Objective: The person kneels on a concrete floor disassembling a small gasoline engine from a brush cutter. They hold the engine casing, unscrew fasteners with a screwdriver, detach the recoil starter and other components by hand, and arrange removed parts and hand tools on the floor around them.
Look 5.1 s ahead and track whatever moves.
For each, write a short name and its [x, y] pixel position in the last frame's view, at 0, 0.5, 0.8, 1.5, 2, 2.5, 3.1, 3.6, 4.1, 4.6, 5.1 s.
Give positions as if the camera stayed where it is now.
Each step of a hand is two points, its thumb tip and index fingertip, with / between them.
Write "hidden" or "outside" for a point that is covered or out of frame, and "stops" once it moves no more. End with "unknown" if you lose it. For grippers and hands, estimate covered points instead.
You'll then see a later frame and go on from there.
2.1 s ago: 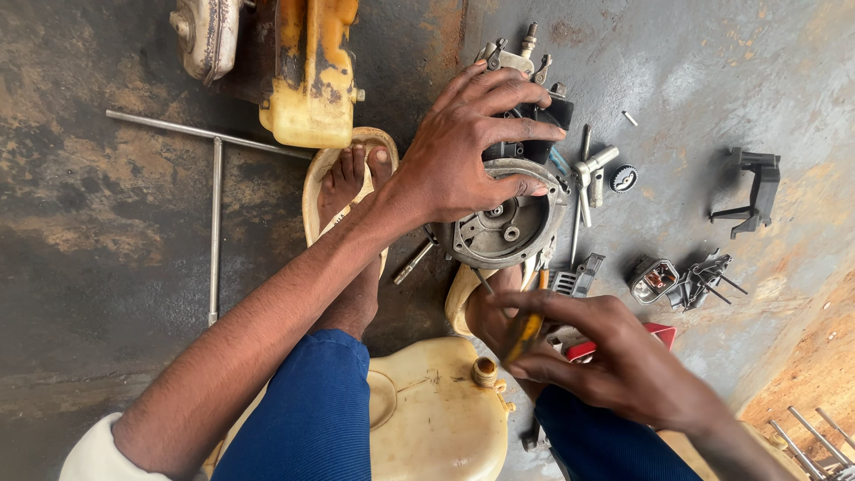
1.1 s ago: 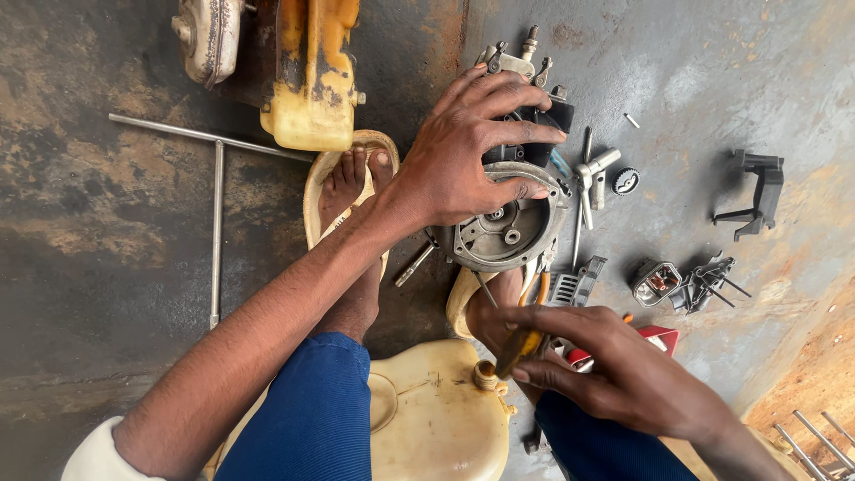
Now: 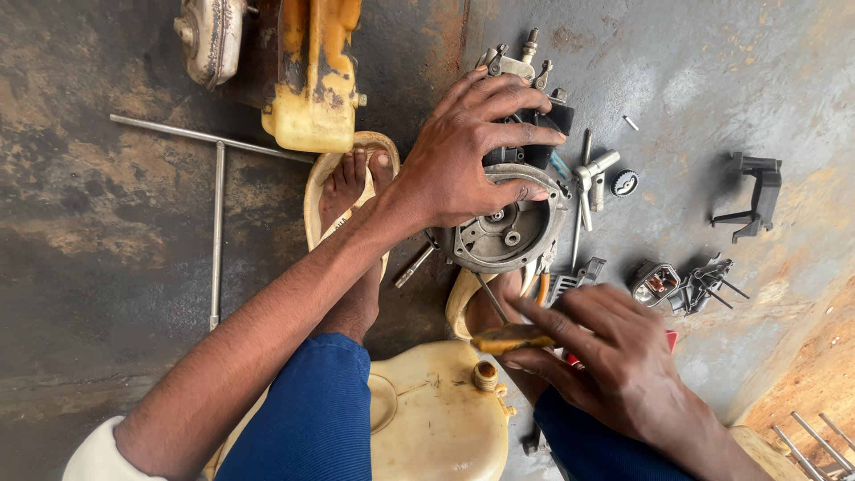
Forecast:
yellow T-handle screwdriver: [510, 334] [512, 333] [512, 331] [503, 321] [510, 323] [502, 325] [527, 325] [511, 334] [512, 336] [510, 333] [508, 319]
right hand: [516, 362]/[514, 289] [522, 354]/[514, 301] [524, 379]/[507, 330] [519, 347]/[505, 293] [515, 357]/[501, 291] [516, 349]/[500, 290] [516, 357]/[506, 293] [517, 366]/[500, 312] [517, 369]/[508, 311] [515, 360]/[508, 309] [518, 340]/[511, 285]

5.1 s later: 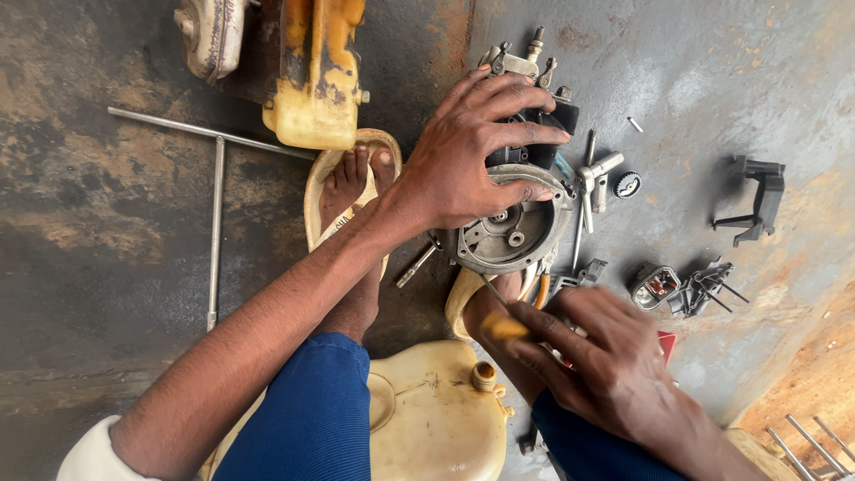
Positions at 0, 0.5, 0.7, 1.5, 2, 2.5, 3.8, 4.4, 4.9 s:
small gasoline engine block: [513, 186] [514, 185] [514, 185] [513, 187] [513, 185] [514, 185] [520, 187] [537, 192] [549, 201]
yellow T-handle screwdriver: [506, 323] [523, 334] [511, 342] [529, 326] [534, 328] [518, 327] [478, 335] [502, 334] [532, 335]
left hand: [543, 199]/[562, 142] [545, 199]/[562, 142] [544, 200]/[563, 143] [544, 200]/[563, 142] [546, 200]/[562, 143] [546, 198]/[563, 141] [539, 215]/[551, 103] [553, 200]/[570, 81] [570, 208]/[572, 125]
right hand: [516, 345]/[510, 289] [512, 369]/[497, 303] [526, 373]/[525, 315] [513, 351]/[498, 301] [510, 361]/[494, 290] [513, 329]/[501, 295] [468, 349]/[445, 339] [495, 350]/[482, 357] [525, 353]/[513, 353]

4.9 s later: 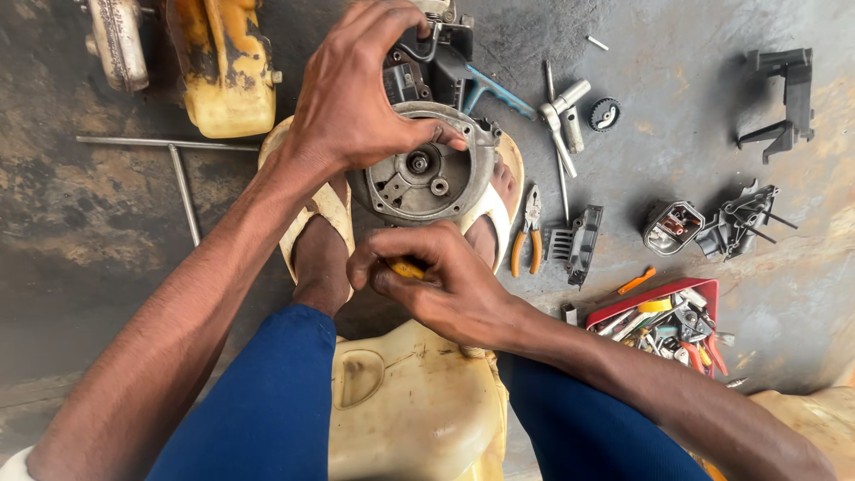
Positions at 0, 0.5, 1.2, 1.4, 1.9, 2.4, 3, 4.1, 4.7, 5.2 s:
small gasoline engine block: [427, 127] [430, 126] [425, 107] [422, 113] [412, 110] [343, 29] [341, 43] [328, 47] [324, 54] [321, 52]
yellow T-handle screwdriver: [406, 269] [393, 266] [676, 100] [693, 96] [626, 97] stops
spark plug: outside outside outside outside outside outside outside [402, 104] stops
left hand: [451, 129]/[415, 32] [453, 138]/[410, 34] [425, 62]/outside [387, 25]/[374, 6] outside/[379, 12] outside [352, 114]/outside [328, 142]/outside [332, 145]/outside [330, 141]/outside
right hand: [380, 284]/[364, 285] [375, 279]/[362, 269] [636, 91]/[629, 78] [629, 102]/[635, 65] [442, 172]/[462, 132] [434, 128]/[438, 35] [452, 56]/outside [378, 96]/[369, 58] [392, 110]/[339, 58] [336, 90]/[346, 69]

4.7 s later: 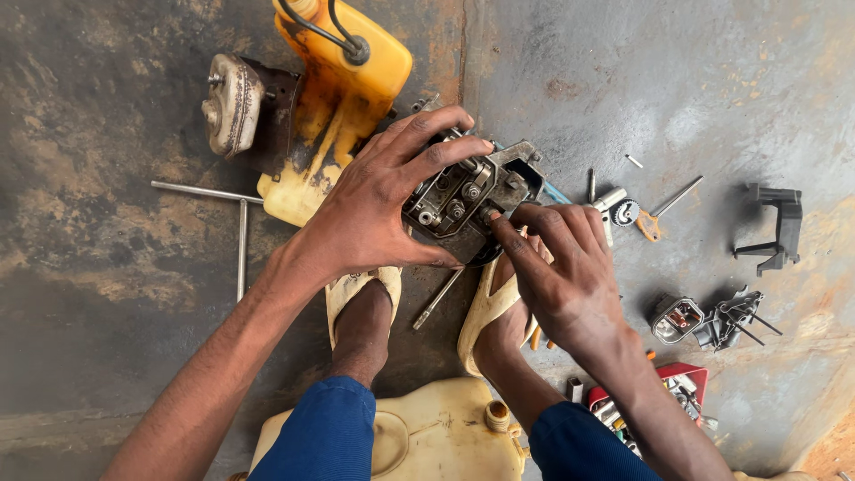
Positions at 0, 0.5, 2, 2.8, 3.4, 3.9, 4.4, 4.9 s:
right hand: [521, 254]/[495, 215] [482, 236]/[497, 223] [493, 247]/[496, 220] [499, 251]/[499, 215] [486, 231]/[508, 230] [493, 230]/[522, 239] [487, 235]/[508, 235] [487, 236]/[508, 222]

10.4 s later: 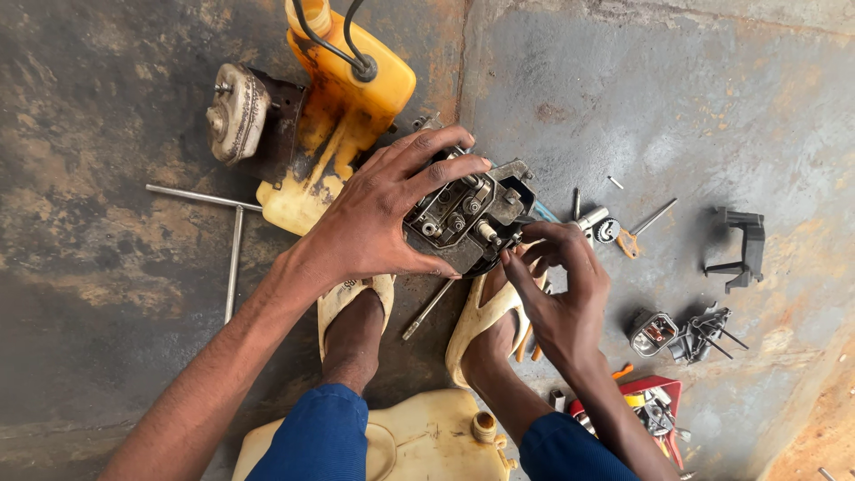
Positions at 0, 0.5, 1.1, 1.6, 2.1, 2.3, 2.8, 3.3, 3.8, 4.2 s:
small gasoline engine block: [465, 210] [470, 208] [469, 209] [478, 215] [489, 221] [490, 220] [480, 213] [476, 209] [466, 207] [466, 209]
metal tube socket: [589, 238] [589, 238] [589, 238] [589, 238] [603, 250] [600, 253] [599, 281] [518, 256] [490, 232] [487, 230]
left hand: [451, 284]/[483, 166] [455, 283]/[487, 168] [455, 285]/[485, 171] [457, 282]/[491, 168] [465, 288]/[501, 176] [464, 286]/[500, 174] [459, 284]/[494, 169] [462, 283]/[491, 168] stops
right hand: [508, 258]/[528, 238] [510, 263]/[518, 244] [512, 260]/[522, 242] [524, 280]/[511, 273] [597, 258]/[604, 254] [585, 257]/[601, 256] [588, 290]/[593, 274] [519, 278]/[523, 247] [516, 279]/[500, 237] [519, 281]/[495, 224]

